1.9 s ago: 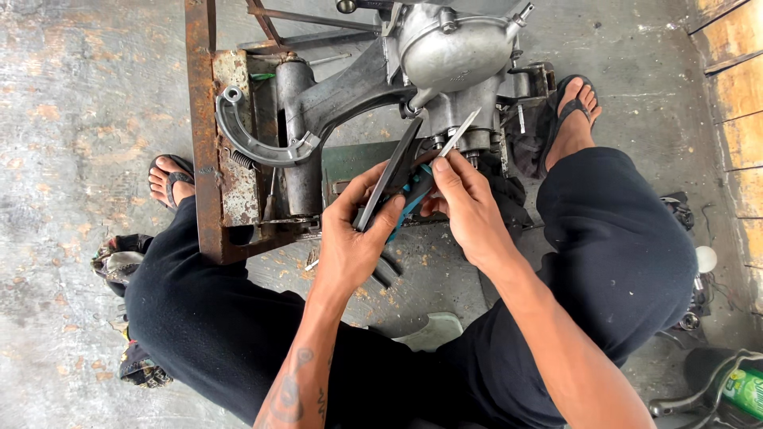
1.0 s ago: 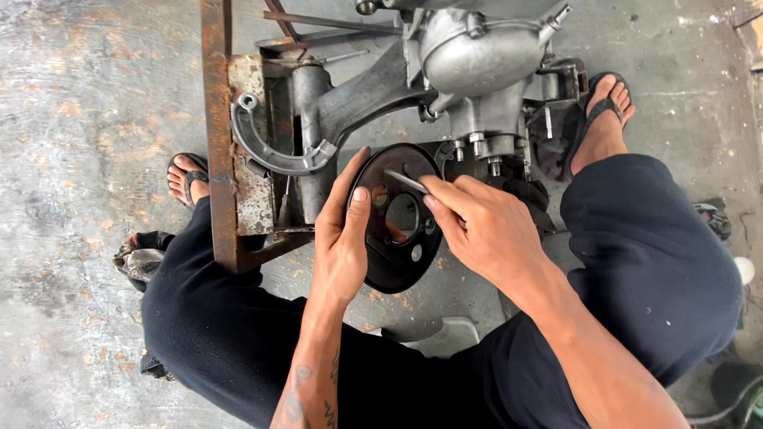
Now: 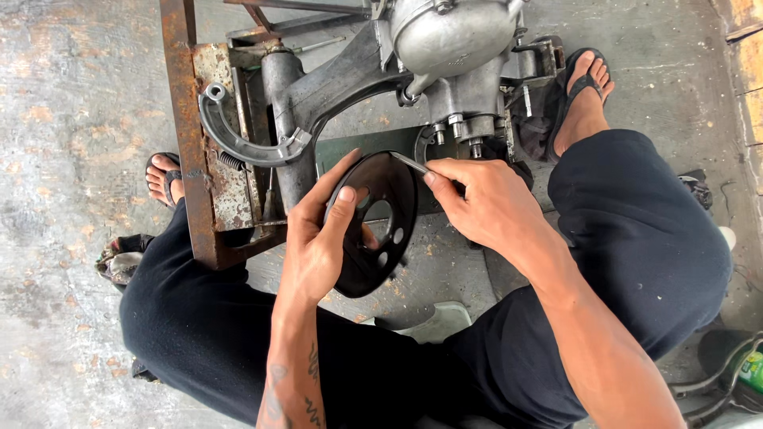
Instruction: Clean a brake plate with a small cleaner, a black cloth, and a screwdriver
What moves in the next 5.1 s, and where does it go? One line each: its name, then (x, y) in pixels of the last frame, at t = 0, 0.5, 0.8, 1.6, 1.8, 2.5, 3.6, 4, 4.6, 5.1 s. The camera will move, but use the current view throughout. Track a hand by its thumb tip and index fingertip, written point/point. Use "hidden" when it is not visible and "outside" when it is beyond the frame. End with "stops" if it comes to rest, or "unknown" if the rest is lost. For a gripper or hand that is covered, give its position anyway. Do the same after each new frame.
round black brake plate: (376, 223) (378, 233) (378, 237) (381, 246) (382, 239) (379, 195) (330, 181) (329, 176) (314, 190) (317, 192)
screwdriver with blue and black handle: (448, 182) (446, 185) (445, 184) (415, 206) (441, 181) (477, 172) (429, 205) (436, 187) (432, 183) (424, 189)
left hand: (347, 189)/(359, 154) (339, 198)/(367, 161) (345, 198)/(370, 160) (347, 197)/(376, 164) (335, 196)/(365, 160) (308, 195)/(322, 151) (234, 186)/(297, 192) (242, 167)/(298, 182) (228, 192)/(278, 207) (239, 206)/(283, 226)
right hand: (436, 174)/(416, 170) (436, 179)/(419, 168) (435, 180)/(419, 171) (405, 204)/(390, 195) (426, 181)/(413, 177) (450, 159)/(451, 175) (405, 185)/(406, 204) (418, 172)/(424, 199) (427, 189)/(416, 159) (412, 188)/(395, 158)

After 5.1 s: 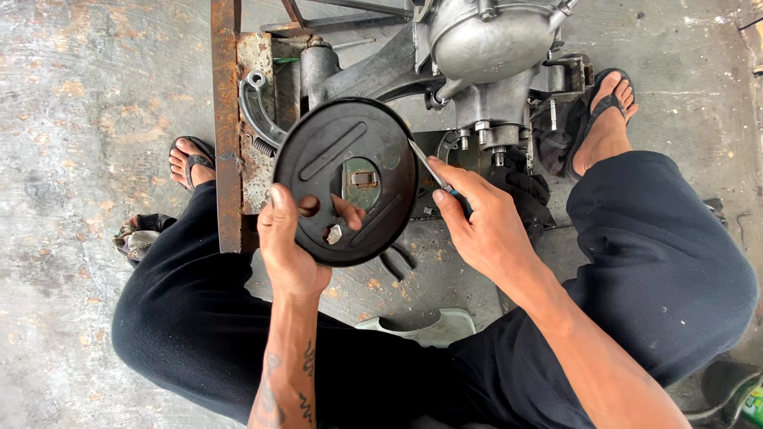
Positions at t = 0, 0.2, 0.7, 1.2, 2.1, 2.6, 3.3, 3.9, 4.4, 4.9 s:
round black brake plate: (348, 184) (347, 185) (353, 192) (347, 190) (359, 194) (366, 205) (362, 205) (365, 204) (379, 216) (372, 218)
screwdriver with blue and black handle: (451, 191) (449, 194) (450, 190) (464, 173) (455, 194) (455, 192) (454, 188) (452, 185) (452, 182) (458, 184)
left hand: (273, 190)/(312, 214) (272, 189)/(308, 209) (282, 187)/(315, 212) (287, 185)/(317, 207) (301, 186)/(333, 199) (309, 184)/(341, 212) (302, 182)/(328, 215) (309, 182)/(341, 209) (332, 182)/(362, 210) (327, 181)/(361, 209)
right hand: (438, 188)/(424, 158) (441, 192)/(430, 165) (439, 187)/(427, 157) (457, 177)/(445, 141) (448, 187)/(440, 183) (448, 181)/(436, 186) (447, 178)/(437, 182) (444, 178)/(439, 182) (442, 169)/(437, 179) (447, 174)/(446, 184)

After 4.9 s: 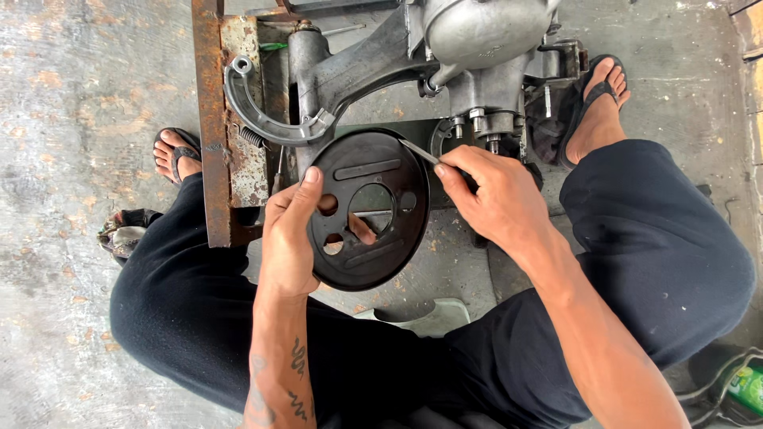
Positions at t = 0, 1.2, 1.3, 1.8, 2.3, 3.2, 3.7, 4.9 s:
round black brake plate: (367, 210) (360, 199) (363, 200) (381, 210) (358, 189) (368, 176) (366, 181) (337, 149)
screwdriver with blue and black handle: (454, 173) (448, 178) (449, 177) (444, 173) (478, 170) (464, 165) (451, 175) (434, 187)
left hand: (320, 171)/(355, 200) (299, 167)/(337, 197) (310, 167)/(341, 197) (337, 171)/(348, 199) (301, 141)/(328, 174) (297, 178)/(336, 159) (262, 180)/(334, 140) (357, 186)/(339, 165)
right hand: (443, 163)/(442, 173) (441, 167)/(435, 172) (440, 169)/(434, 173) (433, 161)/(428, 171) (451, 155)/(446, 150) (444, 151)/(439, 161) (433, 163)/(427, 178) (423, 178)/(411, 163)

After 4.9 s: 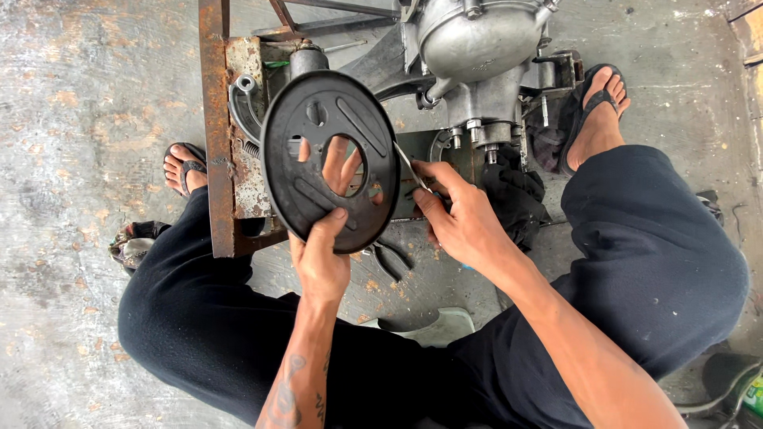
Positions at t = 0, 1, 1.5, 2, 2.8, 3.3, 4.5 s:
round black brake plate: (334, 163) (346, 166) (340, 166) (352, 172) (308, 150) (316, 152) (358, 178)
screwdriver with blue and black handle: (432, 198) (438, 193) (456, 182) (453, 183) (429, 198) (433, 200) (451, 182)
left hand: (353, 198)/(336, 178) (364, 200)/(342, 176) (337, 208)/(324, 174) (354, 235)/(331, 183) (358, 183)/(332, 148) (357, 207)/(346, 175) (380, 215)/(372, 192)
right hand: (421, 190)/(409, 175) (429, 177)/(415, 153) (443, 171)/(433, 159) (436, 163)/(429, 182) (425, 192)/(414, 152) (427, 195)/(413, 159) (446, 173)/(427, 140)

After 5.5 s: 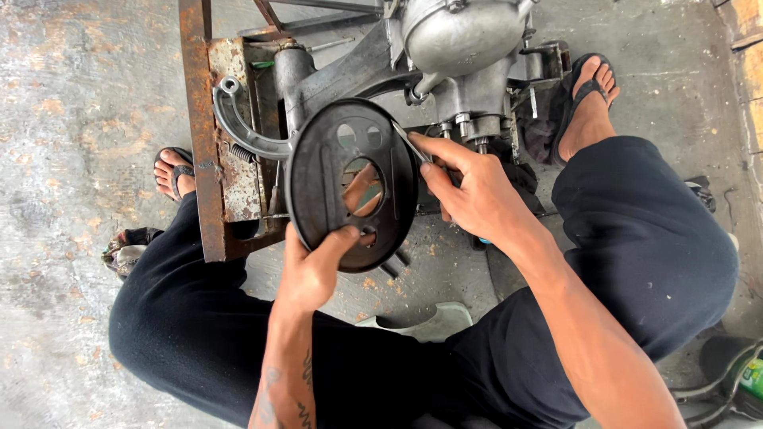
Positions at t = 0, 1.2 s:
round black brake plate: (354, 186) (321, 152)
left hand: (371, 223)/(362, 198) (340, 199)/(342, 166)
right hand: (429, 169)/(407, 138) (412, 173)/(402, 166)

